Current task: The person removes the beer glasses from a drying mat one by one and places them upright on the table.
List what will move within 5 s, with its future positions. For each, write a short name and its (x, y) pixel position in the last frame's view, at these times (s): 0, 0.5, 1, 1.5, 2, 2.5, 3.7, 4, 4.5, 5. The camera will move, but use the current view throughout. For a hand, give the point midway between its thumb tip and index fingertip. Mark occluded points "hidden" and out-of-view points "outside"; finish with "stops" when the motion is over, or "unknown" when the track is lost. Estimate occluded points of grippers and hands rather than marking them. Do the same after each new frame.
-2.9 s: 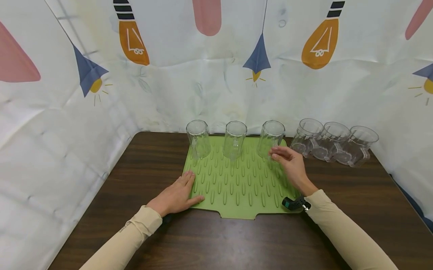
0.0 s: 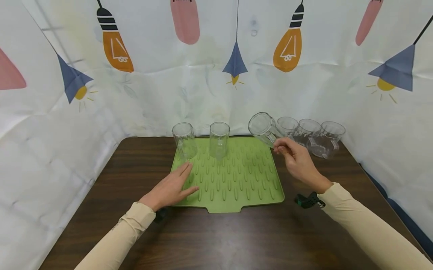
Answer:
clear beer mug with handle: (267, 130) (271, 134) (269, 143) (265, 149) (261, 155) (258, 159) (255, 158) (256, 157) (257, 154) (259, 154)
left hand: (188, 177) (199, 169) (210, 163) (221, 160) (233, 164) (236, 168) (237, 167) (236, 166) (236, 164) (239, 164)
right hand: (271, 148) (277, 153) (275, 163) (268, 170) (263, 178) (259, 183) (261, 176) (272, 167) (270, 171) (266, 173)

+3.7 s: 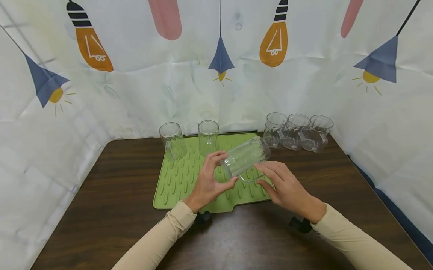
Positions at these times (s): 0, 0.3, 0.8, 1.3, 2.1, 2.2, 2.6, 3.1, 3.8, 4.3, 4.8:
clear beer mug with handle: (245, 157) (246, 156) (246, 153) (248, 153) (251, 153) (251, 154) (255, 151) (264, 148) (277, 150) (287, 154) (298, 155)
left hand: (226, 167) (225, 166) (226, 164) (228, 164) (232, 165) (232, 165) (227, 161) (213, 159) (195, 167) (181, 179) (172, 183)
right hand: (251, 176) (262, 165) (260, 170) (256, 172) (263, 172) (264, 173) (269, 170) (280, 167) (292, 167) (296, 174) (304, 176)

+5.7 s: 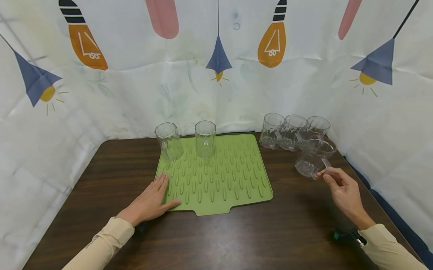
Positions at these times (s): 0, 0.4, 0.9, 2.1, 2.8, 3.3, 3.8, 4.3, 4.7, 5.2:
clear beer mug with handle: (315, 155) (320, 156) (325, 156) (328, 159) stops
right hand: (319, 176) (324, 175) (328, 175) (342, 172) (337, 147) (295, 141) (263, 140) (238, 142) (222, 141) (210, 146)

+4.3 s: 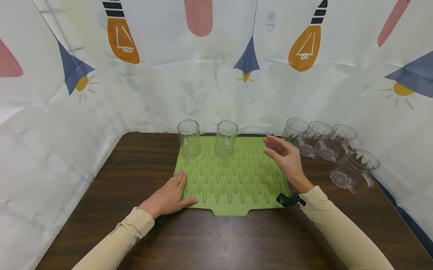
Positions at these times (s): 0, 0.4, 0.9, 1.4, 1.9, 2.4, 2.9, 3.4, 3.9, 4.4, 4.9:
clear beer mug with handle: (226, 139) (226, 139) (226, 139) (226, 139) (226, 139) (227, 138) (230, 140) (235, 138) (242, 139) (248, 139) (252, 140)
right hand: (261, 144) (244, 143) (232, 147) (222, 150) (216, 151) (217, 151) (220, 152) (225, 151) (233, 153) (241, 156) (249, 158)

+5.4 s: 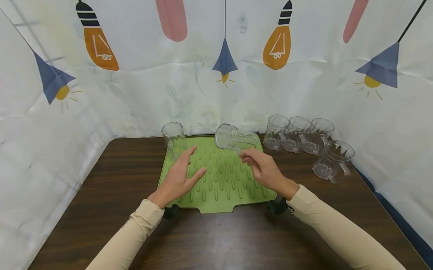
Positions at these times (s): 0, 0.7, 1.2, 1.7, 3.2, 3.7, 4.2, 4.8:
clear beer mug with handle: (236, 140) (237, 151) (236, 155) (238, 156) (235, 152) (236, 151) (240, 151) (242, 151)
left hand: (194, 158) (204, 156) (213, 159) (217, 162) (214, 160) (214, 160) (218, 160) (219, 160)
right hand: (236, 159) (238, 173) (239, 179) (238, 181) (254, 165) (251, 171) stops

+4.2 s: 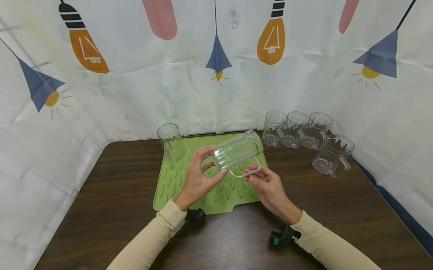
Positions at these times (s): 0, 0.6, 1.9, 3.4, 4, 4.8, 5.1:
clear beer mug with handle: (237, 151) (239, 150) (239, 147) (286, 145) (303, 148) (306, 152) (307, 152)
left hand: (214, 161) (215, 160) (211, 159) (182, 181) (170, 192) unknown
right hand: (244, 174) (245, 172) (252, 167) (290, 165) (302, 170) (308, 171) (308, 171)

